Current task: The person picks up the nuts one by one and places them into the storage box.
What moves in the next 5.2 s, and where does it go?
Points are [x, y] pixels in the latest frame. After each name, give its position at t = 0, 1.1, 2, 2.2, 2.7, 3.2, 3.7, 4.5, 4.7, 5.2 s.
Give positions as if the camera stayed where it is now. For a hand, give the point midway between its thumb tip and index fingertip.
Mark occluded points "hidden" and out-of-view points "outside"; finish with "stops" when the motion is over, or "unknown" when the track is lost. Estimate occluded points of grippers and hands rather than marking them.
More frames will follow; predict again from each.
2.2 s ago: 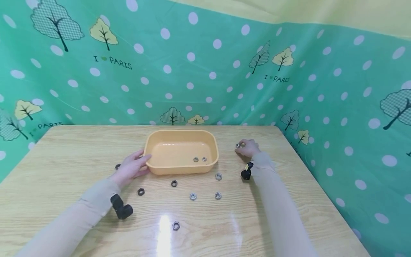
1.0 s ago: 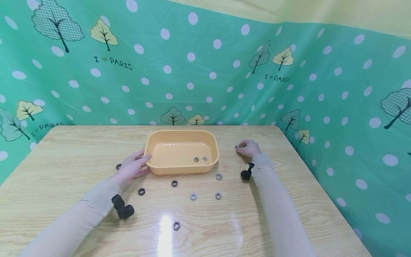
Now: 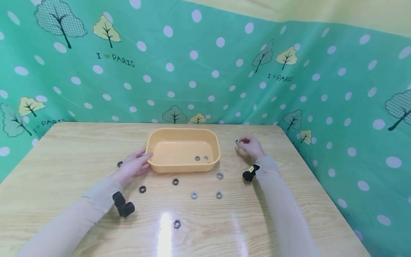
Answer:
silver hex nut: [237, 142] [226, 138] [211, 139] [209, 140] [206, 139] [206, 138] [205, 145] stops
right hand: [236, 143] [224, 139] [208, 141] [207, 142] [204, 142] [203, 139] [203, 137] [210, 136] [211, 137] [213, 139]

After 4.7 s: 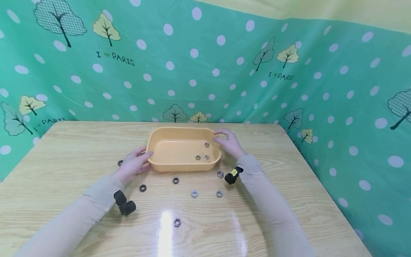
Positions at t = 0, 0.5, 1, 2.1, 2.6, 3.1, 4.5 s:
right hand: [212, 136] [213, 138] [217, 140] [223, 166] [216, 173] [215, 170] [215, 174]

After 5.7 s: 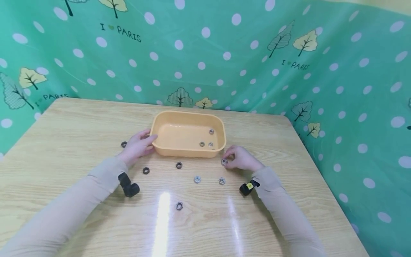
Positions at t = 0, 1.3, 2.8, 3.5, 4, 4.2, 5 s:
silver hex nut: [224, 162] [233, 144] [204, 130] [203, 129] [199, 136] stops
right hand: [220, 164] [230, 146] [201, 130] [199, 129] [200, 126] [201, 125] [211, 134]

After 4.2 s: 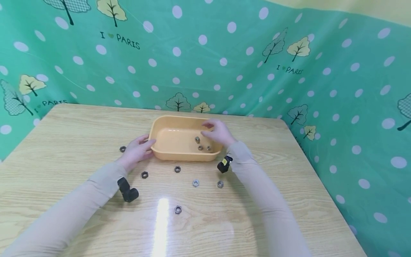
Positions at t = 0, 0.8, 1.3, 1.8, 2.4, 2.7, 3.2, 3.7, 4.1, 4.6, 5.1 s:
right hand: [199, 129] [209, 137] [217, 146] [222, 156] [219, 177] [219, 180] [218, 184] [219, 186] stops

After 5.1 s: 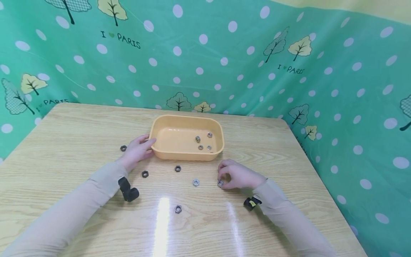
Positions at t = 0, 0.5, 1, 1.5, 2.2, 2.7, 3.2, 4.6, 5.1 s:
silver hex nut: [220, 183] [218, 180] [216, 169] [212, 163] [202, 149] [196, 142] [193, 140] [181, 135] [181, 135]
right hand: [218, 187] [217, 184] [214, 173] [209, 166] [200, 151] [194, 144] [190, 142] [193, 140] [195, 145]

